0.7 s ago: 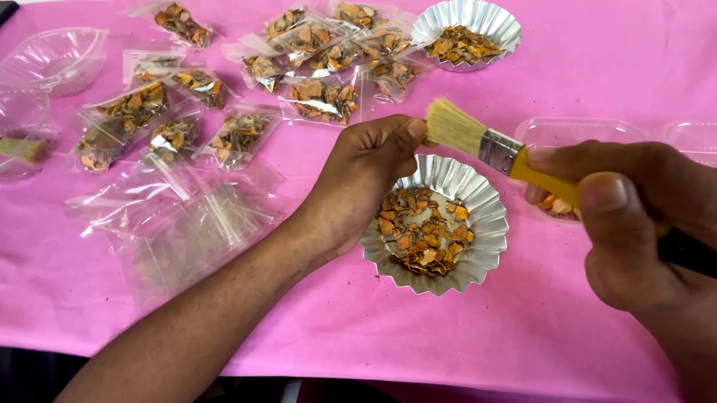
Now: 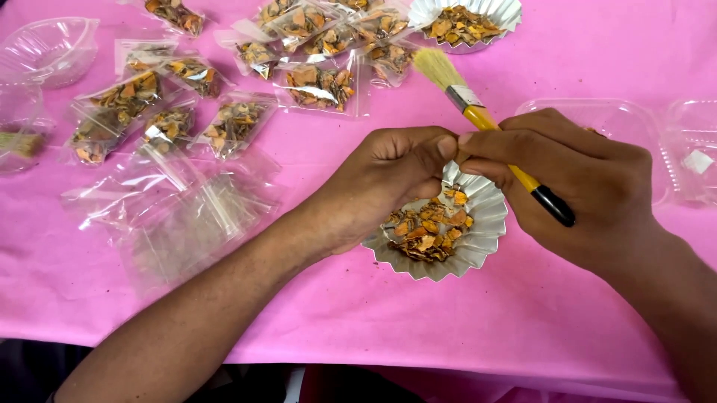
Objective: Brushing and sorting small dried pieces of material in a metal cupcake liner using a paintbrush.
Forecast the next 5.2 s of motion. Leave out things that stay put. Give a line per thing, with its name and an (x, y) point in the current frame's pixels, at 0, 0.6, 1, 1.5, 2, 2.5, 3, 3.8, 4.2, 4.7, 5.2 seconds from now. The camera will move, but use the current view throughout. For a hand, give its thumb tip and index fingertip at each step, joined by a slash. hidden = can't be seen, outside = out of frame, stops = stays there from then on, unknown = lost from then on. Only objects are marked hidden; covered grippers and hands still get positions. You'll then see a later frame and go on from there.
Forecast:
yellow-handled paintbrush: (488, 129) (599, 97) (509, 131) (528, 122) (492, 141) (491, 123) (498, 138) (575, 131) (540, 172) (576, 139) (586, 129)
small dried orange-brown piece: hidden hidden hidden (469, 153) (454, 162) (456, 158) (461, 165) (417, 112) (413, 113) (433, 119) (429, 123)
left hand: (452, 141)/(487, 163) (412, 203)/(408, 191) (454, 181)/(468, 191) (453, 151)/(478, 154) (450, 147)/(465, 165) (446, 149)/(451, 170) (450, 154)/(466, 170) (405, 108)/(422, 111) (407, 110)/(421, 110) (421, 125)/(424, 124) (421, 122)/(417, 140)
right hand: (477, 154)/(468, 148) (567, 93)/(563, 112) (476, 182)/(477, 152) (470, 172)/(491, 157) (445, 179)/(459, 161) (448, 171)/(464, 137) (454, 183)/(471, 151) (648, 109)/(573, 110) (582, 135)/(519, 152) (677, 91)/(563, 119) outside/(590, 118)

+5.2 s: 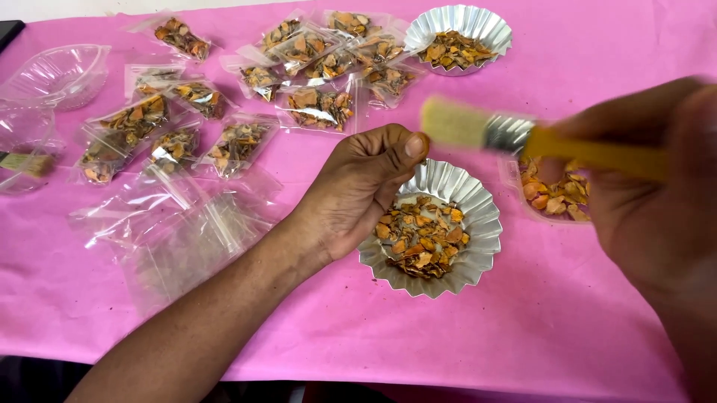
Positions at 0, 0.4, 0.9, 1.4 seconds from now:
yellow-handled paintbrush: (571, 148) (509, 131) (529, 131) (607, 91)
small dried orange-brown piece: (425, 142) (446, 164) (470, 175) hidden
left hand: (417, 142)/(414, 158) (439, 164)/(440, 176) (451, 177)/(471, 188) (380, 235)/(419, 235)
right hand: (696, 99)/(575, 138) (462, 181)/(464, 143) (478, 172)/(483, 166) (554, 111)/(563, 127)

